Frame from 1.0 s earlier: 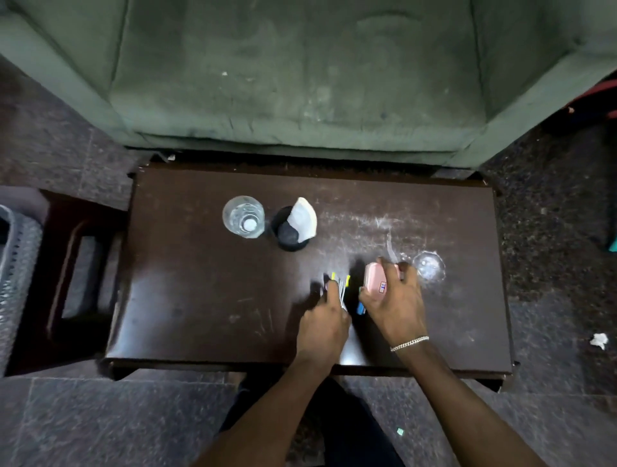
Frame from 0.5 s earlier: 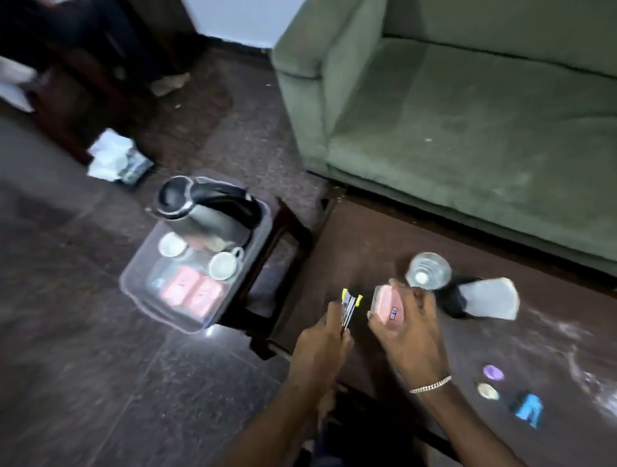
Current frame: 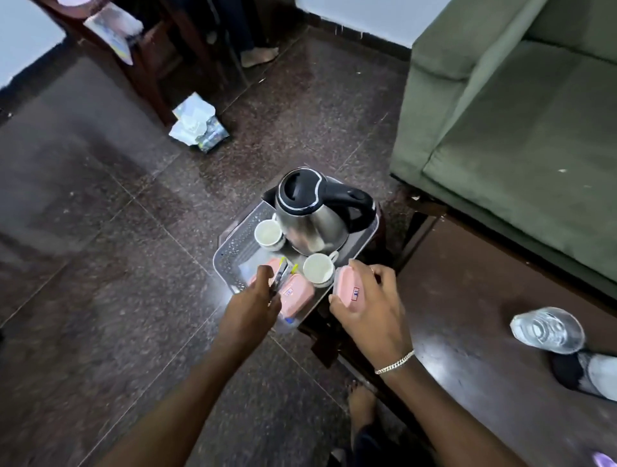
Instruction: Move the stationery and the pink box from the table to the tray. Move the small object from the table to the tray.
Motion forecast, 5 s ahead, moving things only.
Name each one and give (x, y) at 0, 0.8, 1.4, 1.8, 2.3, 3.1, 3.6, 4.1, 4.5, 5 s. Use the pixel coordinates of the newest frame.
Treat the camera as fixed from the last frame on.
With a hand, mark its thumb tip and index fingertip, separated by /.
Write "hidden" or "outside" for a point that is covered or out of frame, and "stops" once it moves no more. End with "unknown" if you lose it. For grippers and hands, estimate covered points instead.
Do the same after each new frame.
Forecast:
bunch of pens with yellow caps: (281, 275) (264, 271) (284, 266) stops
pink box with label: (349, 288) (281, 264) (240, 260) (241, 257) (245, 256) stops
small purple and white sharpeners: (604, 460) (604, 460) (604, 460) (604, 460) (604, 460) (604, 460) outside (599, 459) (590, 453) (577, 434)
left hand: (280, 297)/(270, 279) (263, 273)/(249, 266) (222, 264)/(227, 259) (222, 258)/(230, 251) (228, 261)/(232, 257) (438, 333)/(427, 314) outside/(597, 437) outside/(616, 457) outside/(611, 457) outside
right hand: (334, 301)/(351, 262) (261, 272)/(284, 241) (254, 258)/(257, 249) (257, 255)/(257, 250) (257, 262)/(257, 258) (454, 347)/(452, 333) outside outside outside outside

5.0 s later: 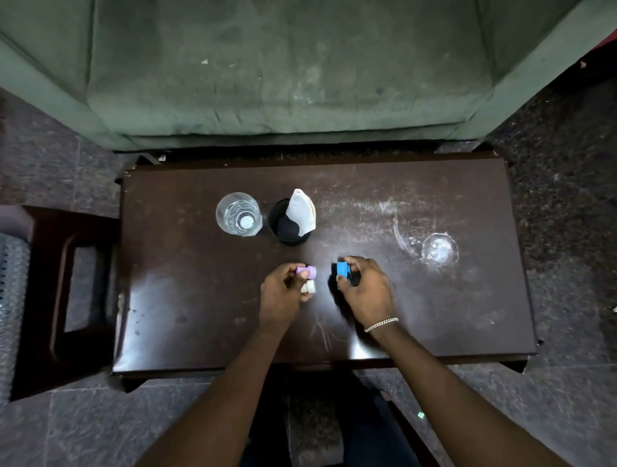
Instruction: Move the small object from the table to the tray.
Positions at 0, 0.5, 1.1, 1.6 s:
small blue stapler: (342, 271) (226, 277) outside outside
small purple and white sharpeners: (308, 277) (141, 288) outside outside
left hand: (310, 271)/(312, 269) (169, 278)/(171, 274) outside outside
right hand: (341, 279)/(345, 261) (208, 284)/(216, 261) outside outside

